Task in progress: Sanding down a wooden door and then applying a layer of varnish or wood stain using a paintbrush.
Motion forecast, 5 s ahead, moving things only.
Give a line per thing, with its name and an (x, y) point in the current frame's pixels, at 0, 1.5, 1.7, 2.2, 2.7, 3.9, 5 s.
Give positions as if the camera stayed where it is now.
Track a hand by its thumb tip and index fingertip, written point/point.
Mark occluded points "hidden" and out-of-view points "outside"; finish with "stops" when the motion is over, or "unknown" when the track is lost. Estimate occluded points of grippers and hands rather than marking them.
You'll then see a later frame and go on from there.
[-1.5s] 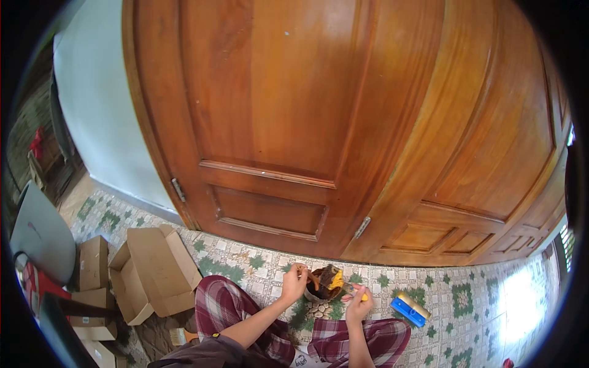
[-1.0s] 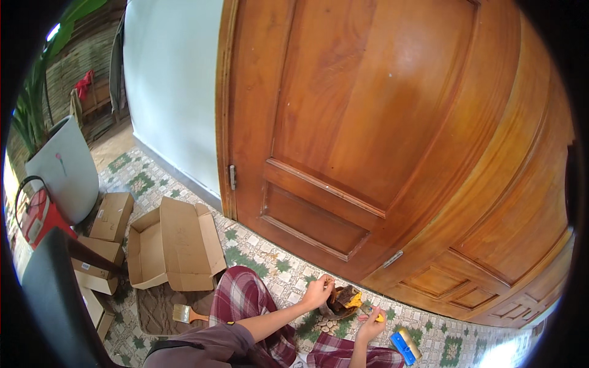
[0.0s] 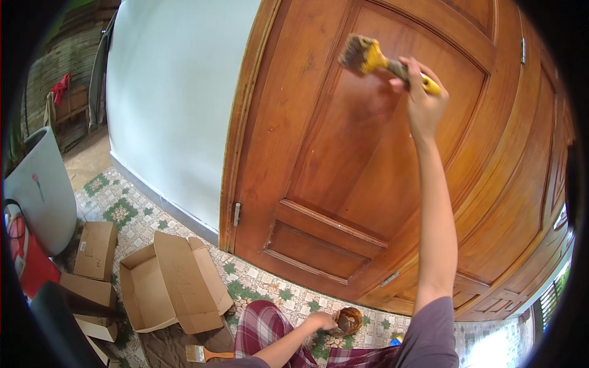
yellow-handled paintbrush: (385, 63) (307, 206) (312, 192) (385, 47) (466, 110) (475, 142) (484, 127)
left hand: (337, 326)/(327, 325) (325, 326)/(321, 325) (331, 330)/(321, 327) (321, 326)/(319, 326) (318, 328)/(313, 327) (317, 331)/(315, 332) (321, 329)/(310, 326)
right hand: (414, 62)/(404, 61) (315, 210)/(312, 206) (318, 191)/(316, 190) (406, 37)/(397, 34) (493, 120)/(484, 116) (485, 143)/(480, 146) (478, 121)/(482, 119)

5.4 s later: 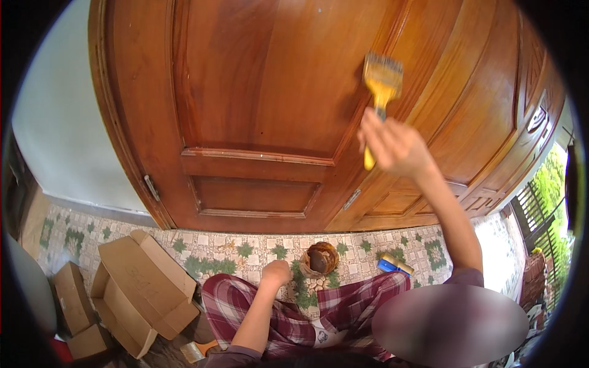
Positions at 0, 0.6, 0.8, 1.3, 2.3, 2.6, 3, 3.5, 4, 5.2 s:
yellow-handled paintbrush: (380, 103) (388, 146) (361, 166) (349, 188) (301, 188) (223, 173) (334, 179) (182, 162) (187, 184) (205, 155)
left hand: (292, 274)/(283, 272) (289, 273)/(280, 272) (290, 274)/(281, 272) (294, 281)/(288, 283) (330, 289)/(328, 288) (332, 284)/(334, 286) (337, 286)/(337, 284) (329, 288)/(328, 278) (333, 287)/(336, 278) (317, 310)/(300, 313)
right hand: (364, 132)/(371, 124) (391, 166)/(394, 161) (357, 179)/(360, 172) (346, 207)/(346, 193) (300, 195)/(299, 193) (223, 177)/(222, 177) (359, 167)/(343, 170) (186, 143)/(185, 158) (196, 191)/(194, 196) (214, 158)/(211, 153)

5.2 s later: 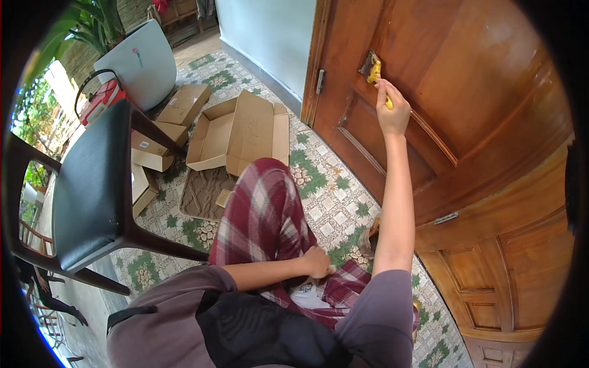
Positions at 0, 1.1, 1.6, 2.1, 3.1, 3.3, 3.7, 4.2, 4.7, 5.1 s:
yellow-handled paintbrush: (376, 78) (357, 105) (354, 128) (351, 136) (337, 140) (331, 147) (335, 147) (339, 132) (339, 136) (350, 111)
left hand: (336, 273)/(324, 263) (325, 305)/(329, 280) (326, 308)/(334, 284) (328, 299)/(333, 288) (327, 302)/(332, 283) (328, 307)/(334, 282) (328, 303)/(328, 289) (328, 307)/(331, 282) (328, 309)/(331, 282) (328, 311)/(336, 283)
right hand: (381, 84)/(381, 81) (353, 118)/(357, 108) (353, 140)/(355, 132) (350, 145)/(352, 138) (336, 148)/(338, 141) (327, 155)/(330, 149) (333, 155)/(335, 147) (336, 148)/(335, 135) (334, 154)/(333, 141) (347, 124)/(350, 115)

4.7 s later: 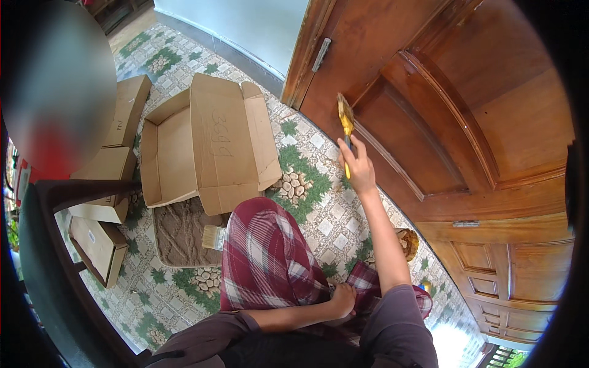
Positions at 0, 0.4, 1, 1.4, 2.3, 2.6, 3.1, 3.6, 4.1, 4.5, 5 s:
yellow-handled paintbrush: (347, 132) (376, 111) (380, 125) (439, 195) (413, 168) (452, 218) (420, 214) (446, 213) (440, 220) (431, 218) (442, 214)
left hand: (353, 315)/(349, 288) (353, 318)/(354, 288) (351, 313)/(353, 287) (347, 301)/(351, 288) (339, 305)/(337, 283) (341, 309)/(339, 282) stops
right hand: (340, 155)/(340, 141) (372, 129)/(379, 117) (384, 139)/(386, 130) (440, 207)/(443, 200) (402, 183)/(408, 175) (443, 230)/(448, 224) (418, 221)/(421, 216) (442, 220)/(444, 215) (438, 225)/(442, 220) (428, 228)/(432, 222) (435, 226)/(442, 219)

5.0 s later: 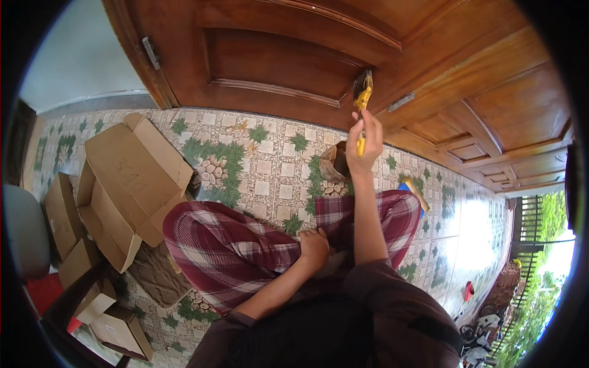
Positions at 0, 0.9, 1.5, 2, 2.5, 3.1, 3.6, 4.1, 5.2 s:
yellow-handled paintbrush: (363, 107) (347, 124) (362, 116) (351, 111) (340, 105) (349, 97) (404, 111) (411, 114) (398, 117)
wooden-handled paintbrush with stained bristles: (330, 155) (330, 155) (332, 154) (272, 156) (242, 156) stops
small can of brown varnish: (338, 162) (338, 162) (343, 160) (293, 167) (265, 163) stops
left hand: (332, 251)/(318, 230) (323, 240)/(317, 235) (329, 161)/(309, 152) (277, 155)/(271, 163) (241, 167)/(235, 152) (243, 161)/(239, 148) (242, 155)/(220, 135) (241, 165)/(213, 140) (236, 166)/(214, 143)
right hand: (362, 123)/(366, 112) (350, 137)/(351, 127) (359, 125)/(360, 117) (351, 117)/(350, 112) (331, 103)/(332, 109) (343, 96)/(343, 98) (408, 123)/(407, 111) (423, 128)/(415, 116) (386, 123)/(393, 116)

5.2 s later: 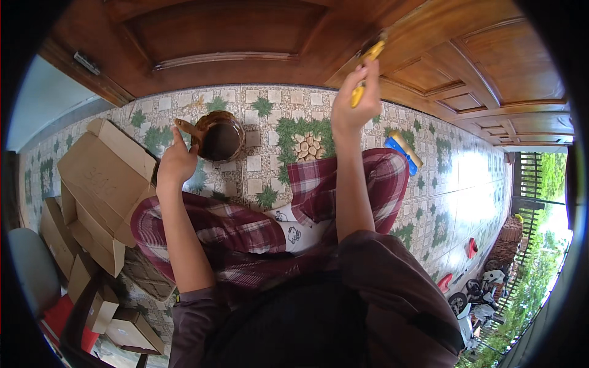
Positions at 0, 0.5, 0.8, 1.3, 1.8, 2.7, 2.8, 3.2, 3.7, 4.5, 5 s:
yellow-handled paintbrush: (369, 63) (287, 100) (245, 115) (245, 128) (258, 132) (258, 131) (258, 131) (258, 130) (276, 115) (253, 126) (284, 122)
wooden-handled paintbrush with stained bristles: (193, 132) (196, 120) (195, 118) (198, 113) (194, 121) (187, 125) (185, 121) (183, 118) (194, 120) (196, 115) (197, 125)
left hand: (195, 146)/(170, 127) (197, 121)/(189, 118) (197, 120)/(193, 115) (198, 114)/(194, 109) (180, 113)/(176, 112) (174, 120)/(170, 117) (172, 116)/(168, 112) (170, 114)/(165, 109) (185, 112)/(180, 107) (177, 111)/(176, 109) (183, 119)/(183, 117)
right hand: (354, 71)/(362, 62) (303, 103)/(302, 95) (251, 105)/(251, 105) (247, 116)/(248, 119) (272, 122)/(266, 123) (280, 122)/(272, 125) (280, 122)/(272, 125) (283, 120)/(273, 123) (304, 108)/(292, 110) (280, 133)/(269, 122) (306, 117)/(295, 113)

